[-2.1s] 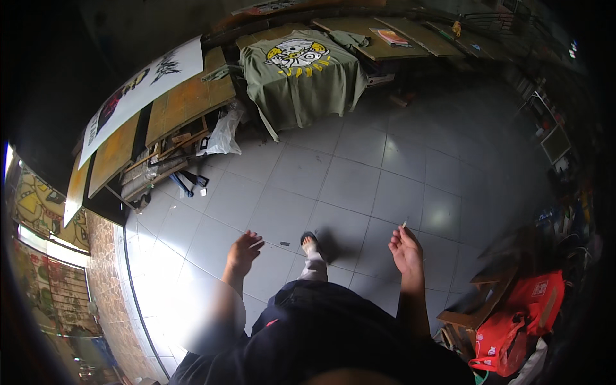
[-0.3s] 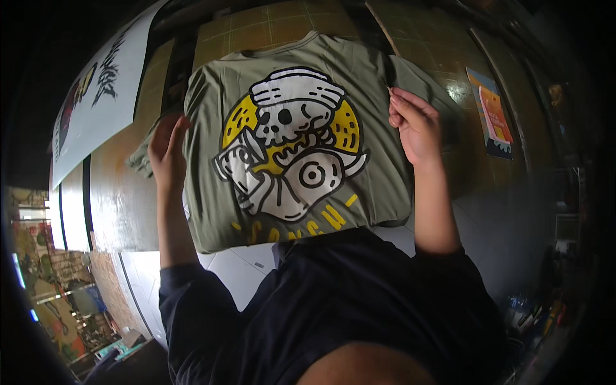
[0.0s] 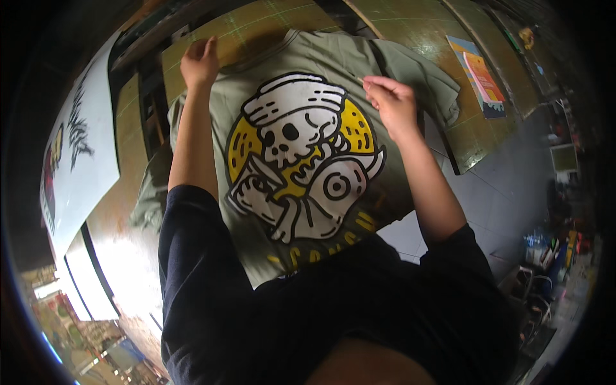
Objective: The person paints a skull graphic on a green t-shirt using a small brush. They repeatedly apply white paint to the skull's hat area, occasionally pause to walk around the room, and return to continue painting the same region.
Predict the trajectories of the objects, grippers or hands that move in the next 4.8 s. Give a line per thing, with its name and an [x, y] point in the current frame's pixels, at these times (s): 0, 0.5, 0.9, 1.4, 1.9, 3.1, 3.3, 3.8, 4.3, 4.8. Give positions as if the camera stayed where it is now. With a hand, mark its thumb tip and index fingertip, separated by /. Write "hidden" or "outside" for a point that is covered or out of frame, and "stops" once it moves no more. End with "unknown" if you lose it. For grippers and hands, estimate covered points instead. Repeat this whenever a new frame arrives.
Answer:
small thin paintbrush: [360, 80] [358, 99] [358, 107] [355, 110] [356, 110] [352, 108] [352, 107] [347, 105] stops
left hand: [215, 40]/[209, 42] [202, 48]/[168, 59] [208, 41]/[168, 51] [203, 42]/[166, 51] unknown
right hand: [365, 85]/[362, 79] [367, 103]/[364, 99] [370, 109]/[365, 107] [367, 113]/[364, 113] [368, 114]/[365, 114] [363, 112]/[360, 109] [364, 110]/[357, 105] [358, 107]/[352, 104] stops

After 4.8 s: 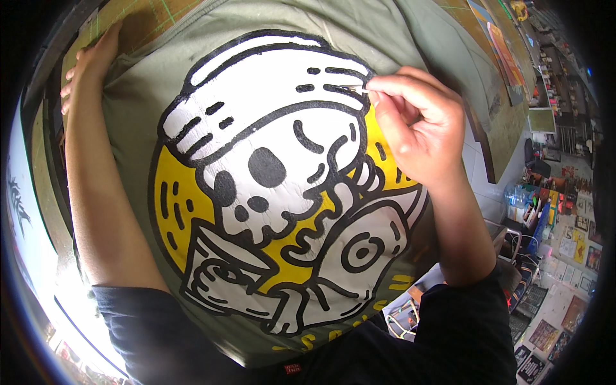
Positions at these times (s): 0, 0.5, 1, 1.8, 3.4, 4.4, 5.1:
small thin paintbrush: [359, 90] [369, 93] [366, 93] [369, 95] [374, 96] [381, 103] [383, 102]
right hand: [381, 95]/[374, 88] [391, 99]/[386, 94] [388, 95]/[377, 88] [388, 97]/[380, 93] [396, 100]/[392, 99] [405, 108]/[397, 105] [405, 108]/[404, 107]

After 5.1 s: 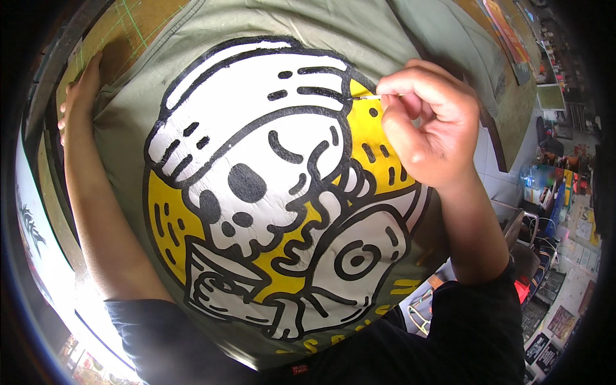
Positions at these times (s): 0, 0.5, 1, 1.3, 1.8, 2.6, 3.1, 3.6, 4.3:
small thin paintbrush: [369, 97] [368, 87] [359, 93] [357, 90] [362, 92] [367, 94] [358, 92] stops
right hand: [395, 101]/[393, 101] [397, 92]/[386, 88] [383, 94]/[376, 93] [379, 93]/[378, 92] [383, 97]/[383, 93] [388, 101]/[391, 97] [388, 95]/[374, 92] [378, 91]/[366, 87] [380, 92]/[368, 87]

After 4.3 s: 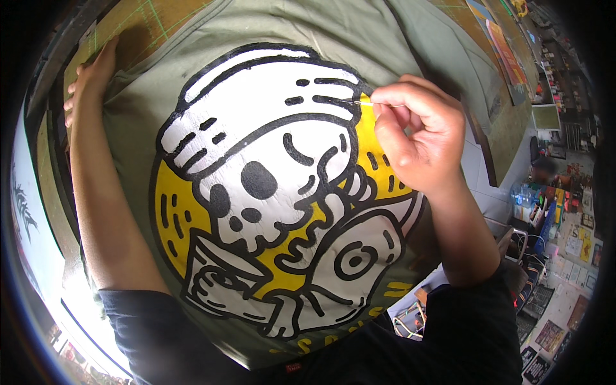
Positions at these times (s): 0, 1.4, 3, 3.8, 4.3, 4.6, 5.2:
small thin paintbrush: [365, 103] [364, 86] [366, 57] [378, 27] [364, 65] [353, 79] [344, 79]
right hand: [386, 106]/[375, 100] [366, 86]/[361, 86] [383, 63]/[376, 58] [390, 33]/[385, 26] [391, 68]/[385, 64] [382, 79]/[369, 79] [374, 82]/[361, 80]

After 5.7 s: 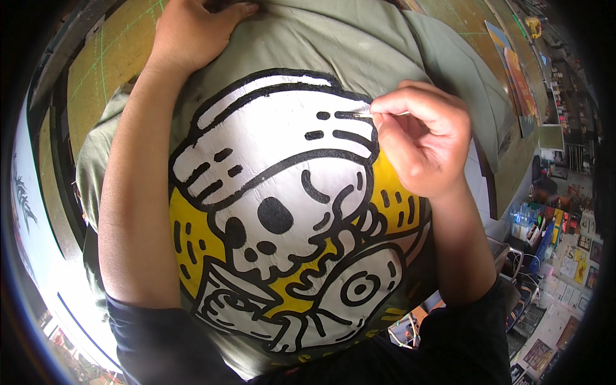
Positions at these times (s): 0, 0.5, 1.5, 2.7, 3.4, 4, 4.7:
small thin paintbrush: [364, 115] [367, 114] [370, 116] [381, 102] [382, 99] [387, 104] [385, 97]
right hand: [387, 116]/[382, 119] [389, 115]/[387, 119] [395, 118]/[386, 119] [396, 101]/[392, 103] [394, 95]/[390, 99] [401, 99]/[397, 102] [401, 97]/[394, 99]

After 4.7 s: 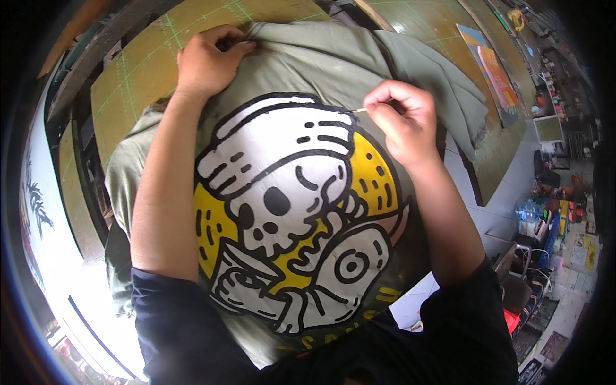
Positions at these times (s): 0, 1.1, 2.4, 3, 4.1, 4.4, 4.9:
small thin paintbrush: [360, 110] [520, 254] outside [424, 325] [427, 142] [417, 155] [422, 157]
left hand: [252, 46]/[241, 40] [198, 22]/[195, 22] outside/[199, 384] [242, 362]/[229, 360] [244, 282]/[208, 269] [246, 284]/[197, 268] [235, 281]/[198, 265]
right hand: [373, 108]/[367, 110] [518, 261]/[520, 258] outside [428, 329]/[423, 327] [440, 154]/[427, 147] [427, 160]/[417, 153] [429, 167]/[420, 158]

